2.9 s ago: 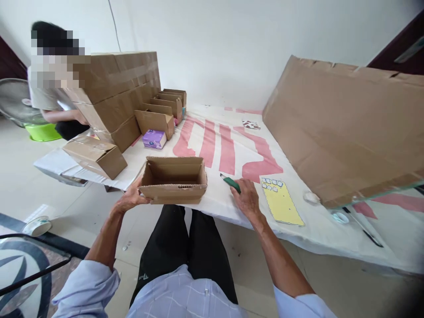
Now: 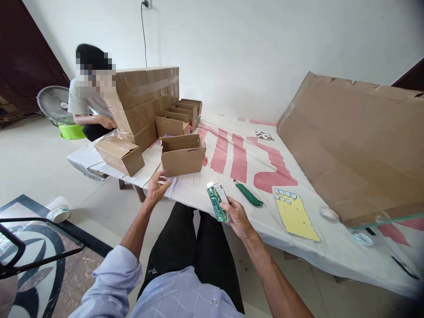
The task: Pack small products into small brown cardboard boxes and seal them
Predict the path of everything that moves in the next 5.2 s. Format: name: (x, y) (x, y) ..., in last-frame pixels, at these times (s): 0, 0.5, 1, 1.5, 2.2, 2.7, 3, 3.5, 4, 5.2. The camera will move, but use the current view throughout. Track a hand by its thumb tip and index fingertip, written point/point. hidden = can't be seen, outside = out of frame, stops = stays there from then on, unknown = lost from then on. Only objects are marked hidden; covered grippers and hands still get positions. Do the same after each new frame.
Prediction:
open brown cardboard box: (183, 155) (183, 155) (183, 155) (183, 155) (183, 155) (183, 155) (183, 155) (183, 155) (183, 155) (201, 166)
green and white product carton: (219, 202) (204, 209) (215, 180) (225, 184) (249, 142) (241, 145) (236, 148) (236, 151) (198, 170) (162, 163)
left hand: (173, 180)/(167, 171) (197, 209)/(201, 189) (208, 183)/(205, 165) (222, 188)/(220, 176) (240, 150)/(231, 125) (232, 152)/(226, 133) (230, 153)/(224, 135) (234, 155)/(228, 138) (193, 178)/(188, 161) (161, 166)/(155, 159)
right hand: (219, 202)/(215, 198) (206, 208)/(202, 200) (224, 183)/(227, 173) (233, 186)/(236, 178) (259, 153)/(273, 134) (249, 154)/(257, 138) (245, 155)/(253, 141) (243, 159)/(253, 143) (218, 170)/(217, 159) (226, 173)/(225, 167)

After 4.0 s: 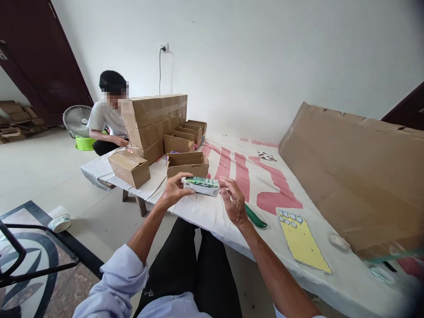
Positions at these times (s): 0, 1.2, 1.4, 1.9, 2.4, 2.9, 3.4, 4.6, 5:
open brown cardboard box: (187, 165) (202, 181) (206, 180) (211, 178) (186, 162) (170, 156) stops
green and white product carton: (201, 185) (167, 176) (166, 176) (163, 188) (165, 190) (168, 188) (169, 176) (167, 177) (162, 175)
left hand: (196, 193)/(192, 176) (165, 180)/(161, 173) (166, 181)/(160, 174) (161, 188)/(155, 183) (163, 191)/(158, 186) (165, 187)/(160, 183) (166, 173)/(161, 168) (174, 185)/(162, 174) (168, 182)/(160, 173)
right hand: (220, 187)/(219, 177) (227, 190)/(226, 185) (228, 191)/(227, 185) (229, 189)/(229, 193) (197, 169)/(196, 173) (185, 174)/(183, 167) (204, 203)/(200, 200) (179, 190)/(176, 180) (188, 198)/(183, 193)

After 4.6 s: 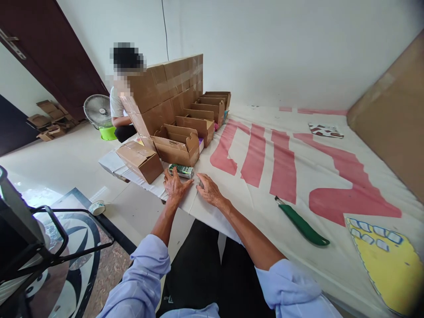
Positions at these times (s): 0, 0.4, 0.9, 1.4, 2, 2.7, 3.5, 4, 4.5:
open brown cardboard box: (176, 146) (177, 147) (177, 144) (186, 135) (194, 127) stops
green and white product carton: (182, 170) (176, 169) (177, 164) (186, 154) (194, 145) stops
green utility knife: (301, 223) (301, 223) (301, 223) (301, 223) (301, 223) (301, 223) (288, 213) stops
purple tissue pack: (201, 145) (201, 145) (201, 145) (209, 133) (215, 128) (215, 127) hidden hidden hidden
open brown cardboard box: (195, 127) (195, 127) (195, 127) (203, 119) (207, 113) stops
left hand: (190, 179)/(175, 168) (183, 176)/(174, 166) (183, 171)/(175, 162) (192, 159)/(183, 151) (200, 148)/(190, 142) (201, 173)/(201, 165) (206, 216)/(206, 205) (207, 217)/(207, 207) (183, 207)/(185, 204)
right hand: (197, 186)/(192, 174) (208, 196)/(201, 189) (207, 198)/(202, 194) (207, 199)/(202, 197) (207, 200)/(202, 198) (209, 199)/(204, 200) (288, 217)/(291, 208) stops

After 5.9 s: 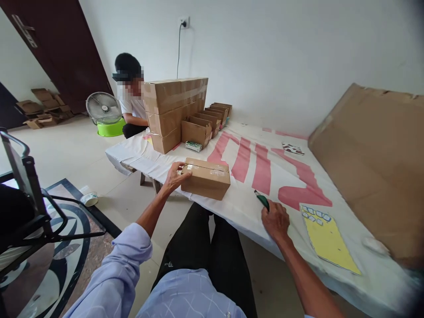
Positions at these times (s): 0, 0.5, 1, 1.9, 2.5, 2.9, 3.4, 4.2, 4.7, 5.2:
green utility knife: (263, 201) (265, 202) (245, 177) (217, 169) (214, 168) (212, 167) (266, 176) (255, 207) (259, 212) (259, 212)
taped brown cardboard box: (205, 178) (215, 184) (215, 185) (216, 187) (215, 187) (215, 186) (215, 185) stops
small white label sticker: hidden hidden hidden hidden hidden hidden hidden hidden (243, 224) (234, 220)
left hand: (190, 172)/(185, 166) (196, 176)/(192, 175) (199, 175)/(196, 170) (201, 177)/(199, 171) (201, 177)/(199, 172) (201, 176)/(197, 171) (200, 175)/(197, 171) (186, 190)/(189, 186) (188, 192)/(189, 191) (189, 187)/(187, 190)
right hand: (266, 207)/(266, 200) (269, 206)/(270, 203) (248, 180)/(244, 182) (221, 169)/(218, 173) (216, 166)/(216, 172) (216, 164)/(222, 172) (264, 164)/(277, 173) (255, 210)/(253, 205) (239, 221)/(235, 218) (234, 221)/(228, 219)

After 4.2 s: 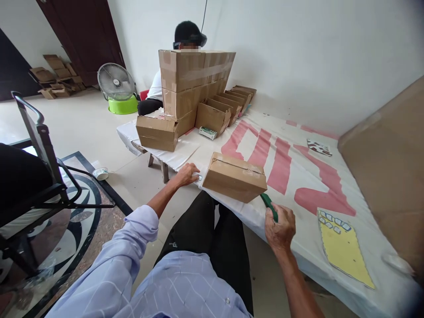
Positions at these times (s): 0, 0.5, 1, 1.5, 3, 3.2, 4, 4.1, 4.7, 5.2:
small white label sticker: hidden (256, 221) (250, 216) (228, 207) (376, 246) (366, 243) (356, 240) (355, 239) stops
left hand: (197, 177)/(200, 174) (199, 180)/(200, 179) (200, 175)/(199, 178) (225, 204)/(221, 207) (319, 281)/(329, 270) (314, 280)/(329, 270) stops
right hand: (270, 208)/(268, 203) (252, 217)/(246, 213) (247, 217)/(240, 214) (227, 212)/(224, 204) (359, 243)/(350, 242) (353, 244)/(342, 243) (346, 243)/(334, 241) (345, 244)/(333, 241) (348, 244)/(336, 239) (343, 244)/(340, 244)

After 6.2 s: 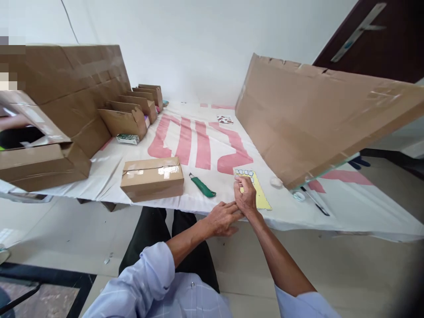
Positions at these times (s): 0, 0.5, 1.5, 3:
green utility knife: (202, 186) (202, 186) (202, 186) (207, 170)
taped brown cardboard box: (152, 178) (157, 177) (163, 190) (161, 192)
left hand: (237, 229)/(244, 216) (127, 171)/(125, 167) (136, 194)/(139, 181) (133, 201)/(137, 182)
right hand: (237, 183)/(233, 180) (186, 179)/(185, 171) (186, 195)/(186, 184) (209, 171)/(208, 175)

